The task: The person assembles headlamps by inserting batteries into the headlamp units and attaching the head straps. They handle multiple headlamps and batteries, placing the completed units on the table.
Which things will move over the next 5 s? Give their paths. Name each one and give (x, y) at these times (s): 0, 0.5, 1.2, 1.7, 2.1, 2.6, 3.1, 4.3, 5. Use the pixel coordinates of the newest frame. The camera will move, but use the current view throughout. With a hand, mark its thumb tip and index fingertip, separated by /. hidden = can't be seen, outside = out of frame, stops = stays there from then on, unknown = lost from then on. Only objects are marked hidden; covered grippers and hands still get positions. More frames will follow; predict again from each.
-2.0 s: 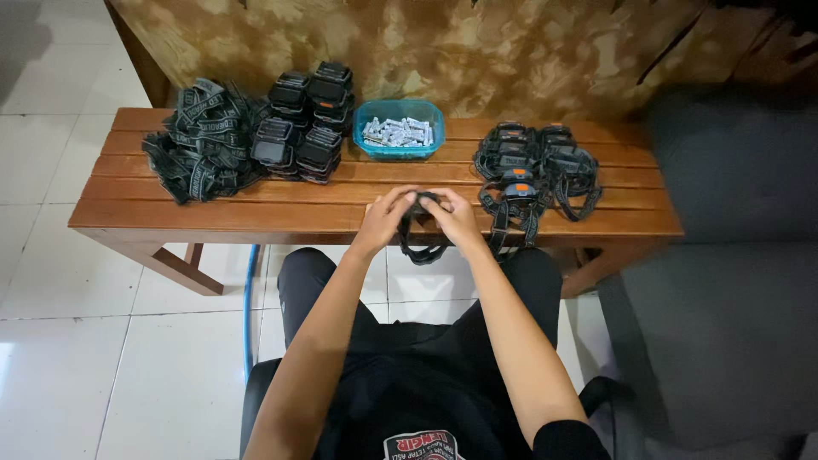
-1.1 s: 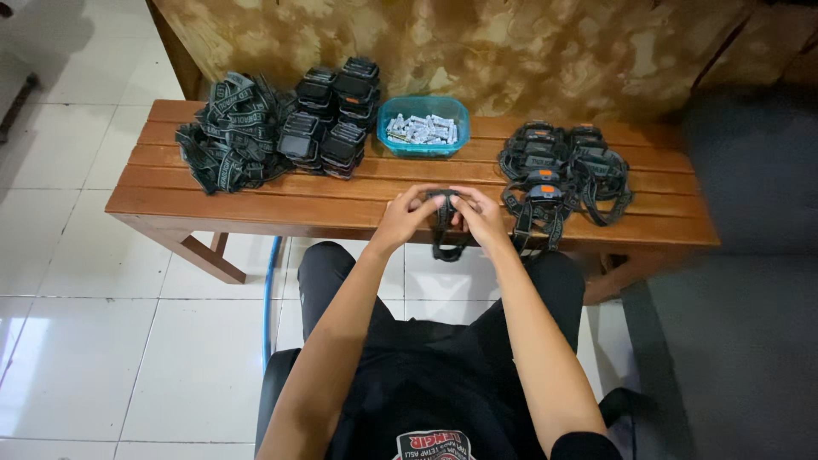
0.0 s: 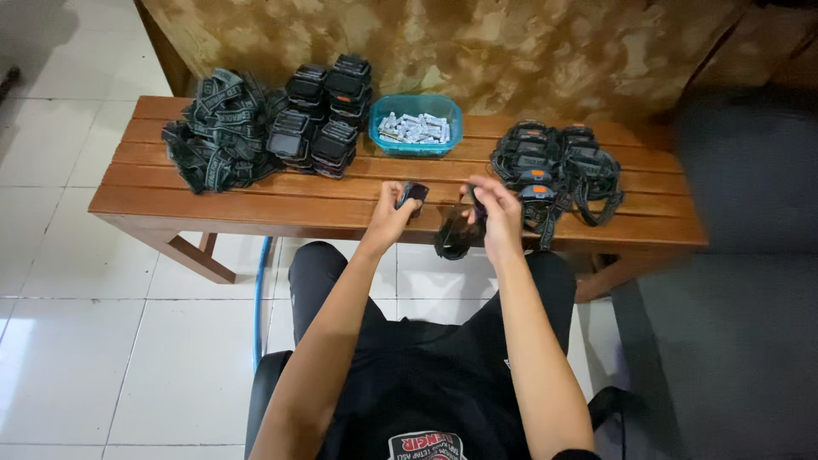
black headlamp unit with orange button: (413, 194) (422, 196) (420, 212) (405, 210) (404, 210) (421, 214) (426, 220) (420, 202) (419, 202)
gray and black head strap: (458, 231) (436, 212) (424, 248) (435, 242) (432, 246) (433, 265) (436, 248) stops
left hand: (415, 206)/(401, 194) (438, 200)/(437, 190) (429, 225)/(436, 211) (409, 228)/(426, 210) (405, 228)/(420, 211) (425, 206)/(429, 203) (444, 224)/(442, 208) (432, 215)/(425, 189) (423, 205)/(425, 187)
right hand: (476, 191)/(472, 178) (443, 232)/(433, 184) (449, 220)/(450, 217) (462, 220)/(452, 217) (464, 231)/(449, 228) (425, 264)/(418, 261) (431, 223)/(439, 227) (434, 203)/(440, 212) (441, 208)/(439, 214)

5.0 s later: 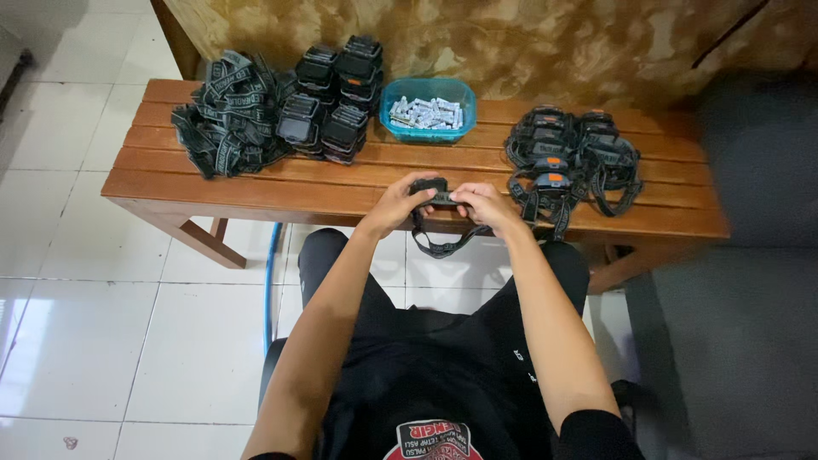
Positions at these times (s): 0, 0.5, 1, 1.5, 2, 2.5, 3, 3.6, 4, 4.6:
black headlamp unit with orange button: (429, 189) (428, 192) (428, 189) (430, 192) (432, 192) (455, 197) (463, 193) (469, 196) stops
gray and black head strap: (444, 236) (441, 239) (442, 237) (439, 238) (432, 236) (436, 234) (427, 231) (435, 237) stops
left hand: (434, 192)/(436, 174) (445, 205)/(437, 177) (438, 199)/(435, 176) (436, 190)/(437, 183) (427, 173)/(435, 192) (442, 185)/(435, 186) (434, 190)/(435, 191) (445, 196)/(446, 197) (444, 198)/(445, 203) (438, 189)/(440, 195)
right hand: (452, 196)/(450, 201) (451, 197)/(452, 203) (451, 198)/(448, 204) (453, 191)/(451, 196) (453, 184)/(452, 187) (443, 202)/(443, 188) (457, 200)/(455, 176) (459, 207)/(454, 180) (457, 213)/(456, 185) (454, 203)/(453, 192)

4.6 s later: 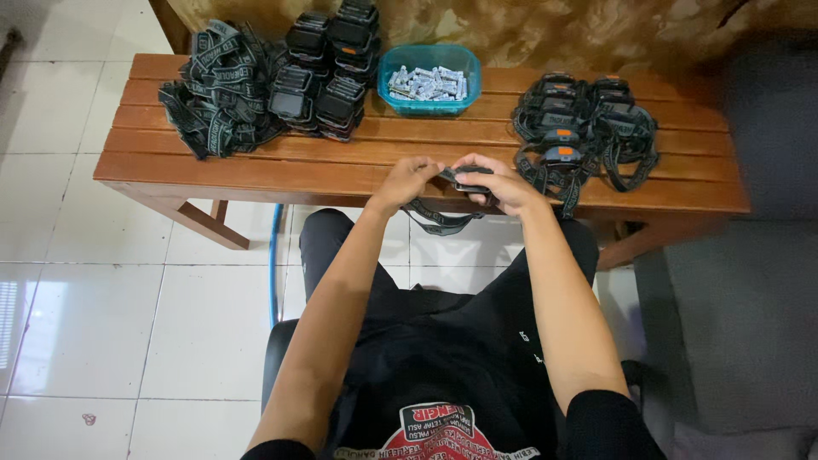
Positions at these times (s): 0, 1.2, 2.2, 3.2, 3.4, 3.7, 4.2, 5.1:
black headlamp unit with orange button: (473, 179) (484, 160) (478, 158) (469, 146) (464, 151) (461, 156) (461, 163) (454, 175)
gray and black head strap: (441, 215) (434, 199) (421, 175) (417, 167) (414, 171) (414, 171) (419, 173) (424, 169)
left hand: (440, 166)/(442, 172) (420, 205)/(408, 185) (383, 182)/(371, 169) (388, 175)/(377, 161) (380, 173)/(368, 165) (372, 161)/(364, 158) (377, 162)/(377, 159) (388, 147)/(368, 139)
right hand: (457, 181)/(456, 169) (482, 154)/(484, 135) (473, 150)/(480, 139) (454, 193)/(449, 176) (459, 189)/(461, 182) (461, 189)/(464, 180) (472, 187)/(467, 179) (468, 202)/(473, 187)

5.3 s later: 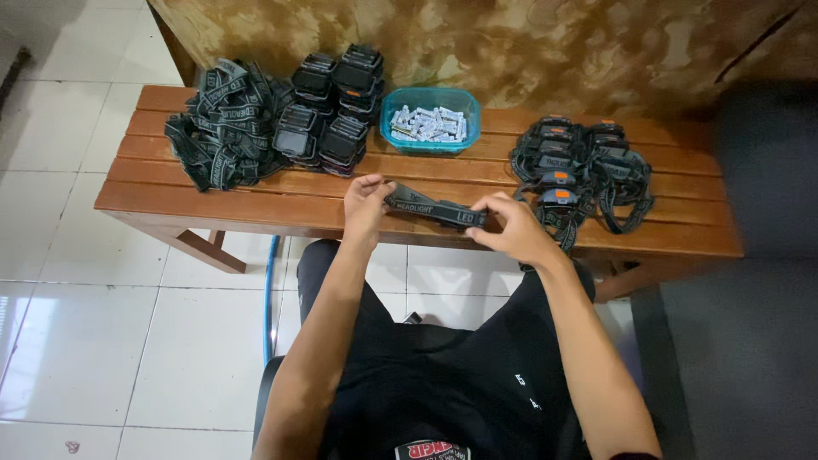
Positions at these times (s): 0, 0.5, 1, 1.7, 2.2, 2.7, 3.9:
black headlamp unit with orange button: (450, 213) (441, 209) (448, 206) (448, 205) (475, 199) (458, 190) (460, 201)
gray and black head strap: (423, 207) (450, 193) (435, 189) (433, 186) (451, 183) (448, 168) (445, 192)
left hand: (396, 184)/(381, 177) (451, 177)/(446, 173) (442, 150)/(432, 158) (430, 136)/(429, 148) (454, 188)/(451, 176) (425, 161)/(433, 128) (444, 193)/(429, 168)
right hand: (470, 233)/(471, 214) (451, 200)/(450, 173) (458, 195)/(463, 171) (455, 192)/(458, 170) (474, 170)/(479, 140) (467, 196)/(470, 179) (458, 188)/(451, 172)

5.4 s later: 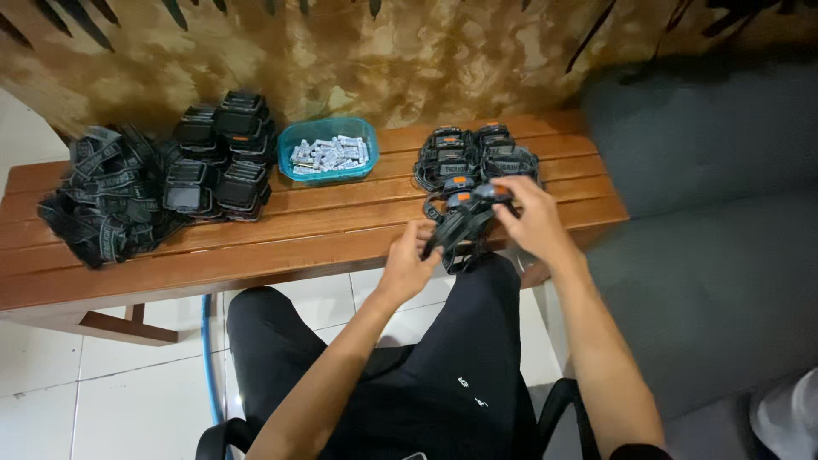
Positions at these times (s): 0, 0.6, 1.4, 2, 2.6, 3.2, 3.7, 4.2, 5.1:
black headlamp unit with orange button: (493, 193) (552, 157) (601, 167) (558, 171) (526, 175) (519, 171) (509, 169) stops
gray and black head strap: (458, 226) (525, 193) (579, 192) (549, 201) (522, 205) stops
left hand: (439, 251)/(433, 224) (468, 275)/(470, 267) (498, 222)/(505, 203) (504, 202)/(512, 185) (506, 198)/(496, 189) (506, 206)/(508, 182) (500, 206)/(498, 188) (365, 270)/(367, 262) (324, 238)/(323, 238)
right hand: (496, 209)/(491, 185) (548, 165)/(555, 143) (612, 168)/(616, 157) (562, 178)/(571, 149) (523, 179)/(516, 161) (519, 179)/(511, 165) (556, 174)/(559, 160) (495, 212)/(505, 207) (370, 219)/(367, 220)

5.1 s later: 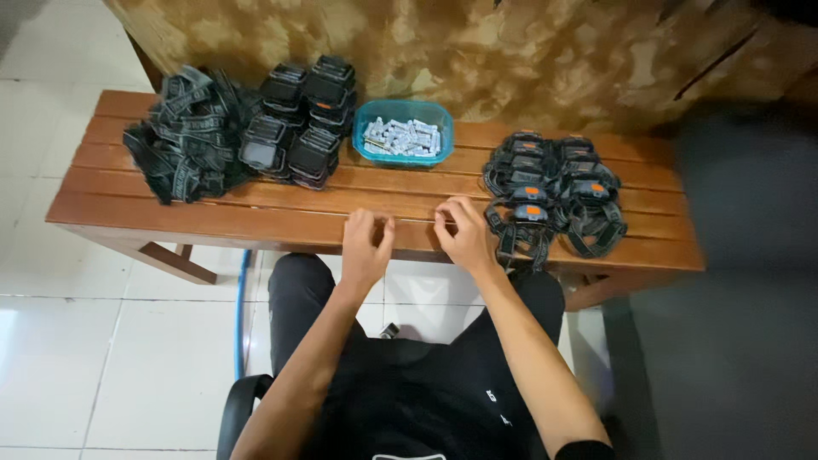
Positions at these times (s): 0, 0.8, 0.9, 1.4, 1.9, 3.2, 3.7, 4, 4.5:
black headlamp unit with open battery cover: (313, 153) (313, 153) (313, 153) (312, 152) (347, 158) (405, 196) stops
left hand: (391, 221)/(389, 221) (332, 203)/(328, 198) (321, 185)/(298, 170) (324, 172)/(289, 152) (351, 184)/(324, 143) (401, 194)/(389, 173) (394, 165)/(393, 161) (397, 144)/(393, 143) (397, 145)/(402, 136)
right hand: (438, 212)/(436, 211) (439, 211)/(445, 202) (439, 212)/(446, 202) (439, 212)/(445, 203) (440, 213)/(446, 204) (423, 232)/(426, 203) (423, 226)/(436, 197) (429, 221)/(442, 195) (434, 216)/(447, 195)

